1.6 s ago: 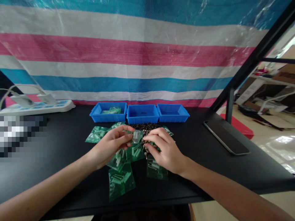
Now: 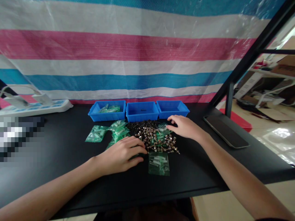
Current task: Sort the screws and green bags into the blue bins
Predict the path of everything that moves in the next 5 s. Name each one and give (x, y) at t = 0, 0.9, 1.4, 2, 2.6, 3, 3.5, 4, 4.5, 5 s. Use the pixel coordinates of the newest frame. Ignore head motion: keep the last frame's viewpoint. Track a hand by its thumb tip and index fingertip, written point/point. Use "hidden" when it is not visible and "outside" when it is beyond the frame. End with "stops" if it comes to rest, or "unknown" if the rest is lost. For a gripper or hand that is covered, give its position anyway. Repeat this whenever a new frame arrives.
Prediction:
green plastic bag of parts: (96, 134) (96, 134) (98, 133) (97, 134) (100, 134) (131, 134) (140, 140) (144, 151) (146, 152) (147, 146)
green plastic bag of parts: (162, 130) (160, 134) (161, 133) (161, 133) (161, 133) (154, 131) stops
left hand: (142, 158)/(147, 154) (107, 116)/(108, 113) (103, 134)/(103, 125) (101, 131)/(101, 127) (103, 126)/(100, 128) (126, 128)/(121, 128) (137, 137)/(137, 136) (136, 142)/(139, 138) (135, 144)/(136, 144) (136, 142)/(137, 140)
right hand: (167, 126)/(167, 121) (162, 129)/(161, 125) (162, 129)/(160, 126) (161, 129)/(160, 125) (162, 129)/(161, 126) (145, 133)/(145, 124) (139, 139)/(140, 142) (140, 139)/(140, 144) (142, 137)/(144, 146) (145, 133)/(148, 140)

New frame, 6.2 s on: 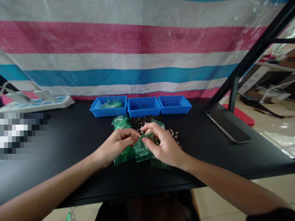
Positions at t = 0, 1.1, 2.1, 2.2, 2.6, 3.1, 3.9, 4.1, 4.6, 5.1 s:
green plastic bag of parts: (143, 149) (137, 151) (134, 144) (135, 144) (133, 144) (133, 144) (135, 146) (135, 146) (134, 146) (137, 147)
left hand: (141, 137)/(141, 142) (141, 134)/(136, 136) (135, 131)/(130, 131) (135, 131)/(130, 131) (136, 131)/(130, 132) (136, 130)/(130, 131) (138, 133)/(131, 135) (138, 133)/(131, 135) (137, 132)/(133, 134) (138, 135)/(134, 135)
right hand: (145, 139)/(141, 132) (142, 144)/(141, 143) (141, 146)/(141, 148) (141, 146)/(137, 143) (140, 147)/(140, 150) (138, 148)/(131, 140) (141, 145)/(138, 149) (141, 145)/(138, 149) (141, 143)/(139, 144) (143, 140)/(142, 144)

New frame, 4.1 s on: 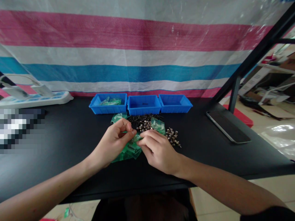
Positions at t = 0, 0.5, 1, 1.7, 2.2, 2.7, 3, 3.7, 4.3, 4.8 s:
green plastic bag of parts: (135, 144) (134, 144) (136, 146) (136, 141) (138, 141) (138, 141) (138, 140) (138, 139) (137, 142) (139, 148)
left hand: (137, 131)/(131, 133) (137, 130)/(132, 132) (138, 133)/(134, 133) (137, 131)/(133, 130) (138, 133)/(134, 134) (138, 134)/(134, 134) (138, 134)/(134, 134) (138, 135)/(134, 135) (135, 130)/(132, 130) (132, 135)/(135, 135)
right hand: (141, 144)/(138, 148) (141, 141)/(139, 142) (143, 138)/(142, 143) (142, 134)/(143, 136) (140, 134)/(145, 134) (144, 135)/(145, 133) (144, 134)/(146, 134) (143, 135)/(144, 137) (145, 134)/(143, 128) (142, 136)/(144, 142)

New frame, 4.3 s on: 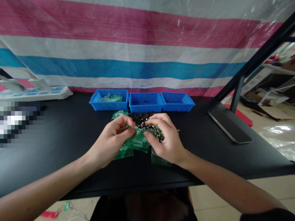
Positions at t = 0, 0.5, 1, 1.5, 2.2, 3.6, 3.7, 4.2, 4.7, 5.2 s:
green plastic bag of parts: (140, 140) (142, 146) (141, 150) (140, 150) (140, 151) (142, 149) (142, 149) (142, 146) (141, 148) (141, 148)
left hand: (138, 128)/(134, 128) (134, 133)/(137, 133) (134, 137)/(136, 137) (134, 137)/(131, 138) (139, 133)/(128, 132) (138, 136)/(139, 138) (138, 136)/(138, 138) (139, 134)/(143, 129) (140, 133)/(140, 134) (141, 136)/(139, 137)
right hand: (147, 132)/(146, 126) (144, 134)/(146, 140) (142, 139)/(143, 145) (142, 139)/(144, 145) (142, 138)/(144, 143) (144, 136)/(146, 141) (144, 136)/(146, 141) (145, 134)/(147, 139) (144, 135)/(146, 141) (144, 137)/(145, 141)

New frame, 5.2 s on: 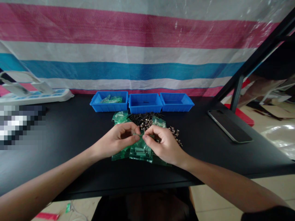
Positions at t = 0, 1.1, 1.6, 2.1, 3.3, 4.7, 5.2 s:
green plastic bag of parts: (141, 149) (143, 152) (142, 150) (143, 152) (142, 144) (140, 138) (140, 136)
left hand: (141, 136)/(139, 137) (139, 142)/(138, 137) (140, 140)/(141, 136) (139, 142)/(141, 137) (138, 137)/(137, 136) (135, 132)/(135, 130) (136, 130)/(135, 129)

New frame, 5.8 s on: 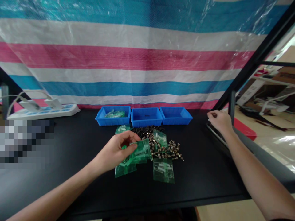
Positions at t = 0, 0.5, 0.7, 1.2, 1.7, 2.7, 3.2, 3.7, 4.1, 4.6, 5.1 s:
green plastic bag of parts: (142, 150) (139, 148) (145, 140) (150, 134) (147, 140) stops
left hand: (138, 144)/(140, 142) (134, 143)/(139, 143) (137, 149)/(144, 152) (138, 140)/(139, 135) (143, 143)/(134, 151) (144, 147)/(139, 152) (144, 151)/(140, 154) (145, 151)/(141, 155) stops
right hand: (207, 113)/(208, 115) (147, 129)/(141, 151) (145, 134)/(144, 144) (151, 134)/(151, 139) (146, 141)/(146, 141) (146, 144)/(148, 145) (146, 144)/(149, 145) (146, 144)/(150, 146) (147, 142)/(147, 142) stops

